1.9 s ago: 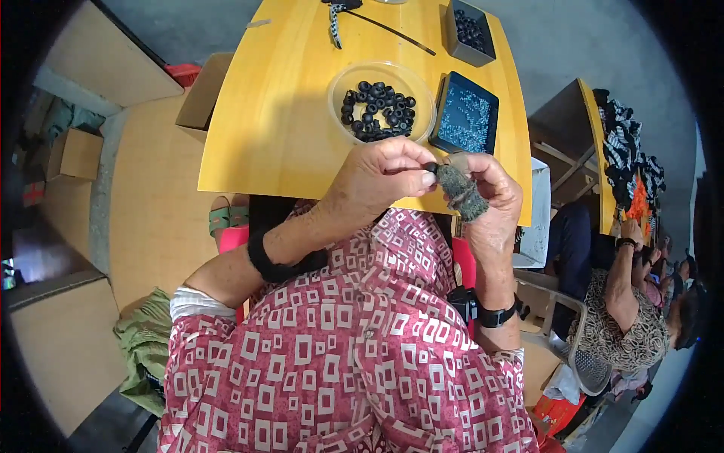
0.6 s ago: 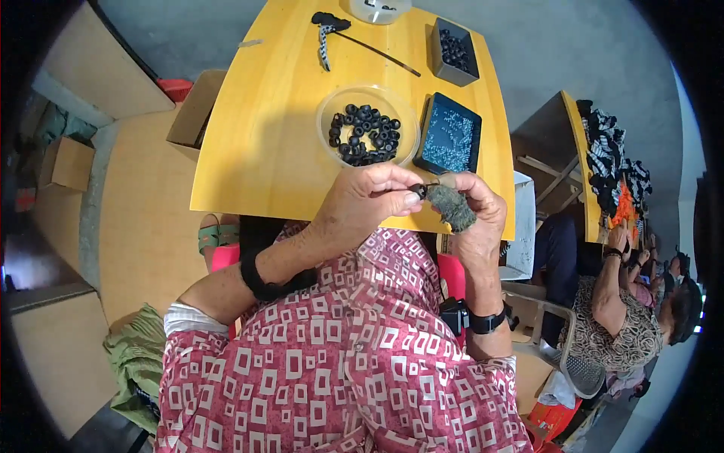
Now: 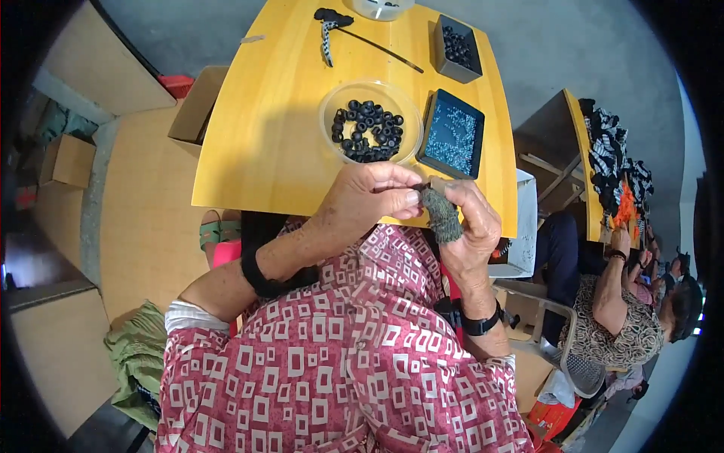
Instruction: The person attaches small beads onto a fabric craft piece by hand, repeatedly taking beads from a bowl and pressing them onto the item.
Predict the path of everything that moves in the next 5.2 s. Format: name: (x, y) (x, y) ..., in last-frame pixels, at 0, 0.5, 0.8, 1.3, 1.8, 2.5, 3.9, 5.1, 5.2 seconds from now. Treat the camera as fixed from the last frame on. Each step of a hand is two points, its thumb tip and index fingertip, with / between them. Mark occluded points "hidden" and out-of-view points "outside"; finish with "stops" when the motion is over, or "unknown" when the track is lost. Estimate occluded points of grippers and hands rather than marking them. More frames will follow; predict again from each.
small black plastic bead: (421, 190) (424, 195) (424, 193) (421, 193) (421, 192) (420, 191) (393, 181) (412, 160) (410, 161)
left hand: (412, 196)/(419, 186) (417, 202)/(422, 191) (417, 198)/(424, 191) (416, 195)/(418, 191) (419, 195)/(422, 196) (416, 196)/(417, 196) (411, 127)/(445, 159) (402, 162)/(406, 153) (398, 160)/(398, 154)
right hand: (431, 203)/(441, 189) (441, 208)/(447, 193) (434, 208)/(445, 193) (417, 206)/(435, 190) (415, 213)/(433, 196) (433, 217)/(427, 186) (389, 186)/(403, 168) (412, 176)/(418, 142) (412, 177)/(417, 144)

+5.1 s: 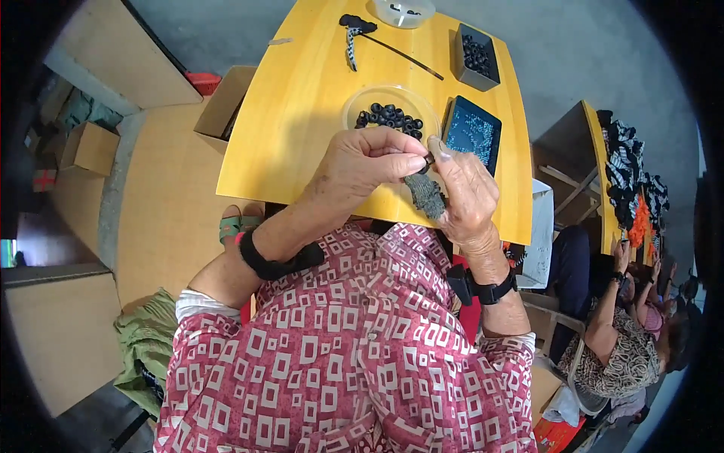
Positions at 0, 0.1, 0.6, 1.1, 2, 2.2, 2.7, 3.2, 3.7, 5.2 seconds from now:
small black plastic bead: (428, 161) (426, 162) (426, 162) (435, 164) (441, 164) (447, 159) (452, 166) (443, 169) (455, 168) (456, 184)
left hand: (418, 162)/(423, 154) (414, 161)/(415, 154) (415, 163)/(417, 153) (426, 159)/(431, 158) (433, 160)/(436, 156) (438, 153)/(443, 151) (442, 159)/(446, 156) (436, 167)/(442, 161) (446, 171)/(454, 159) (449, 182)/(455, 174)
right hand: (428, 177)/(434, 143) (428, 178)/(433, 146) (424, 180)/(433, 155) (439, 178)/(447, 147) (439, 181)/(448, 160) (439, 173)/(457, 151) (441, 179)/(461, 152) (449, 184)/(455, 169) (458, 187)/(467, 170) (470, 191)/(473, 177)

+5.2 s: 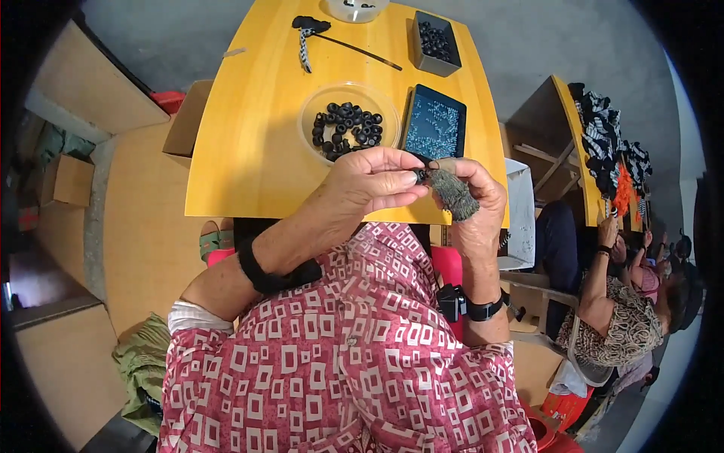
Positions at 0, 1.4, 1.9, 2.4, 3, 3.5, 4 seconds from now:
right hand: (436, 180)/(437, 167) (430, 191)/(433, 175) (432, 193)/(440, 179) (435, 195)/(441, 182) (433, 196)/(440, 183) (427, 199)/(437, 188) (423, 204)/(432, 189)

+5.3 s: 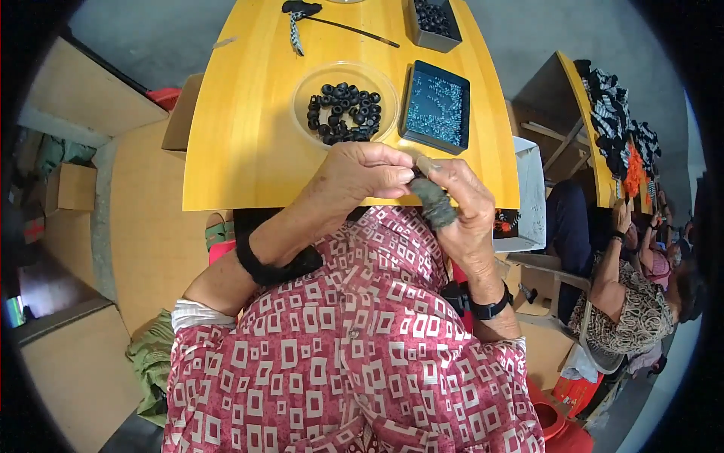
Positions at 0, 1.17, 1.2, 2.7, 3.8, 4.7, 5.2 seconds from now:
small black plastic bead: (416, 172) (417, 171) (418, 171) (424, 156) (434, 160) (401, 141) (398, 135)
left hand: (407, 171)/(411, 167) (411, 171)/(414, 166) (410, 170)/(413, 165) (421, 152)/(418, 118) (429, 155)/(426, 123) (407, 83)/(453, 114) (403, 79)/(448, 108)
right hand: (421, 193)/(427, 169) (410, 188)/(428, 173) (407, 185)/(426, 171) (413, 171)/(436, 147) (435, 168)/(442, 151) (393, 155)/(407, 134) (392, 142)/(404, 131)

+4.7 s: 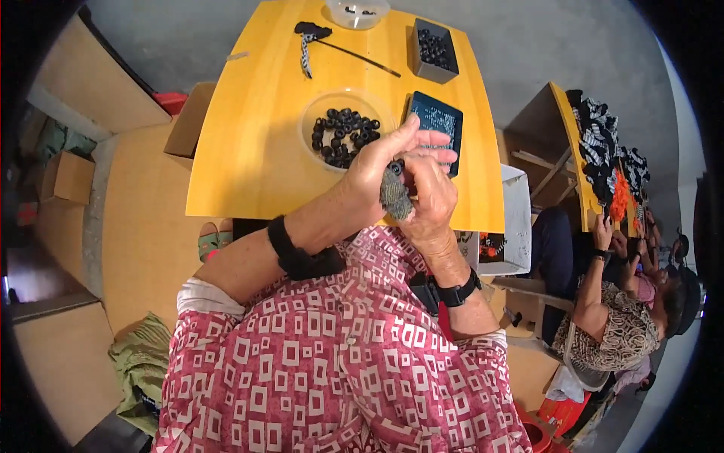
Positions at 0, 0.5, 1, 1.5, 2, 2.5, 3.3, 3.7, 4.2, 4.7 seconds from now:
small black plastic bead: (396, 168) (393, 162) (410, 166) (407, 168) (408, 168) (411, 169) (409, 189) stops
left hand: (406, 116)/(444, 144) (402, 112)/(441, 139) (403, 158)/(404, 165) (399, 170)/(402, 171) (400, 173)/(404, 172) (402, 172)/(406, 170) (401, 190)/(406, 184) (402, 193)/(407, 185) (401, 187)/(406, 177) (400, 186)/(409, 173)
right hand: (388, 180)/(402, 161) (388, 168)/(399, 158) (404, 182)/(415, 158) (415, 192)/(411, 165) (412, 192)/(415, 162) (418, 189)/(417, 164) (422, 211)/(418, 187) (427, 213)/(419, 184) (418, 211)/(420, 183) (417, 208)/(413, 179)

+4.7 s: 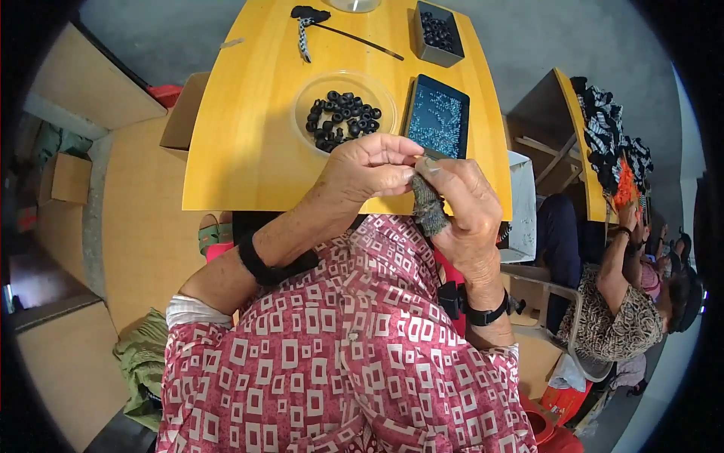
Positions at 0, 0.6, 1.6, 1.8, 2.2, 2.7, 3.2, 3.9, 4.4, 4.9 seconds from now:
small black plastic bead: (421, 172) (424, 174) (423, 185) (422, 191) (422, 198) (418, 210) (421, 200) (426, 196) stops
left hand: (408, 169)/(417, 156) (412, 175)/(422, 161) (413, 182)/(419, 177) (414, 187)/(419, 179) (412, 194)/(416, 187) (414, 205)/(422, 165) (417, 194)/(420, 156) (418, 185)/(419, 142) (418, 190)/(420, 145) (414, 188)/(413, 154)
right hand: (426, 193)/(423, 162) (435, 189)/(446, 170) (426, 207)/(439, 189) (425, 210)/(437, 192) (427, 217)/(437, 202) (420, 235)/(423, 203) (421, 221)/(428, 196) (423, 219)/(429, 187) (420, 212)/(429, 184) (417, 211)/(420, 180)

